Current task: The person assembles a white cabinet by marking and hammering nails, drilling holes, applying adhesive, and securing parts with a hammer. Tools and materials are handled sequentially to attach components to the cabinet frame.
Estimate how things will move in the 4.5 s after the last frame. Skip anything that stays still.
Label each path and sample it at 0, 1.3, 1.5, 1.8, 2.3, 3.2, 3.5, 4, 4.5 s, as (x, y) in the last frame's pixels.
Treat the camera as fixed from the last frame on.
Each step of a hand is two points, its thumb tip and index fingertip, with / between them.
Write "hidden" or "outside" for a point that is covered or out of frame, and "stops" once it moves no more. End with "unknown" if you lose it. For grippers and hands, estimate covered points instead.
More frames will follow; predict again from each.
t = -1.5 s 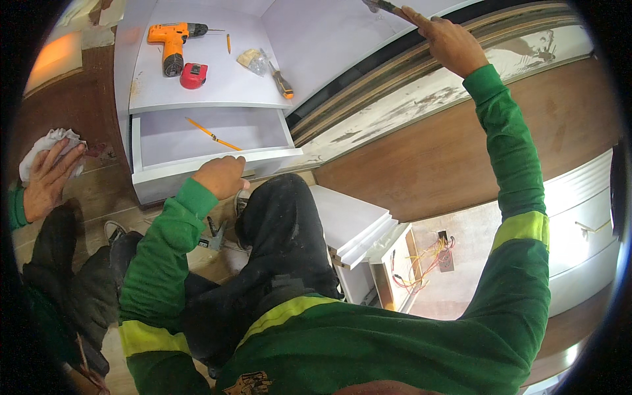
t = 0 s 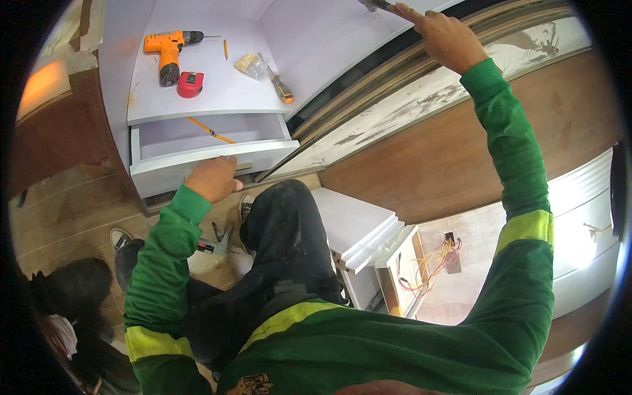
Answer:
claw hammer with wooden handle: (405, 13) (402, 15) (405, 15) (404, 13) (405, 16) (406, 18) (358, 126) (296, 209) (315, 211)
left hand: (238, 185)/(227, 169) (238, 188)/(225, 169) (240, 190)/(227, 169) (240, 190)/(228, 169) (243, 189)/(230, 167) (244, 188)/(231, 168) (258, 113)/(253, 104) (366, 14)/(354, 10) (360, 9)/(356, 8)
right hand: (426, 28)/(401, 3) (425, 35)/(402, 6) (426, 33)/(405, 4) (427, 32)/(406, 5) (428, 34)/(407, 9) (425, 37)/(403, 9) (380, 162)/(370, 119) (308, 223)/(301, 217) (325, 221)/(316, 217)

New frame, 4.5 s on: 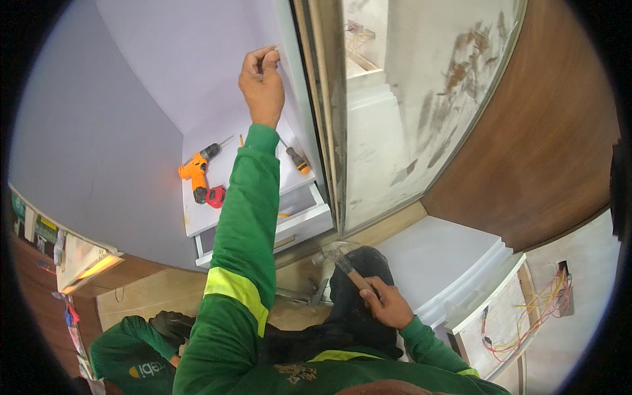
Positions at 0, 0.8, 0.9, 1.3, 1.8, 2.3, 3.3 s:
claw hammer with wooden handle: (357, 278) (288, 87) (270, 68) (256, 30) (260, 32) (261, 22) (233, 52)
left hand: (274, 51)/(274, 51) (269, 211)/(259, 189) (269, 220)/(258, 198) (274, 220)/(262, 199) (266, 219)/(251, 197) (270, 219)/(253, 196) (213, 273)/(214, 252)
right hand: (363, 291)/(363, 283) (353, 149)/(288, 116) (331, 104)/(260, 84) (266, 21)/(236, 25) (277, 23)/(246, 28) (266, 16)/(235, 21) (262, 65)/(221, 55)

